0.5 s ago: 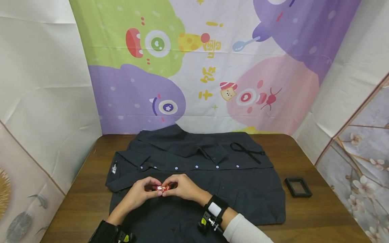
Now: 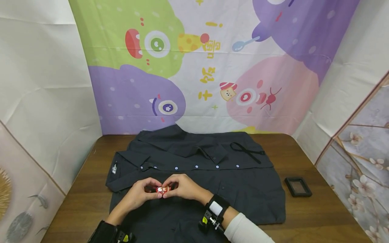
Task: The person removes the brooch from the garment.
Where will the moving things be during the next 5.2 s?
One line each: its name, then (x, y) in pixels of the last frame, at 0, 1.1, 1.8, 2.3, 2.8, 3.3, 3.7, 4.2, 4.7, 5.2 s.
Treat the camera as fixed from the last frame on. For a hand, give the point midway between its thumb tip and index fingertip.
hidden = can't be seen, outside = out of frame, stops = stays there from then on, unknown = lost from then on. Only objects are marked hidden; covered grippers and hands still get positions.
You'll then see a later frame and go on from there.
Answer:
small red and white brooch: (162, 190) (163, 188) (165, 187) (166, 185) (167, 185) (167, 184) (168, 182) (171, 179) (176, 178) (178, 177)
left hand: (162, 186) (163, 185) (164, 183) (164, 181) (165, 182) (165, 180) (164, 178) stops
right hand: (163, 188) (162, 188) (163, 187) (164, 185) (165, 186) (166, 184) (167, 182) (169, 179) (174, 178) (176, 177)

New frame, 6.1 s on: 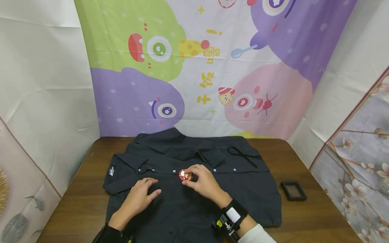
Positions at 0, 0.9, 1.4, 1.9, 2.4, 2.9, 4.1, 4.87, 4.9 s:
small red and white brooch: (185, 175) (193, 172) (199, 170) (207, 167) (215, 165) (223, 165) (244, 165) (262, 167) (262, 167)
right hand: (182, 175) (190, 172) (195, 170) (203, 167) (210, 166) (219, 166) (239, 165) (255, 166) (256, 166)

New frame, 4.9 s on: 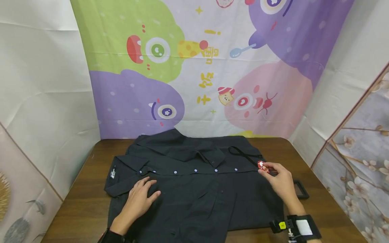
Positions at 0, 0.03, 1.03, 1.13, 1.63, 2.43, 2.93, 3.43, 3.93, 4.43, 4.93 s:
small red and white brooch: (263, 166) (263, 166) (276, 172) (276, 173) (284, 170) (290, 171) (292, 174) (293, 178) (295, 181) (296, 184) (294, 185)
right hand: (256, 165) (257, 165) (269, 170) (269, 170) (277, 168) (282, 169) (283, 173) (285, 176) (287, 179) (288, 182) (287, 183)

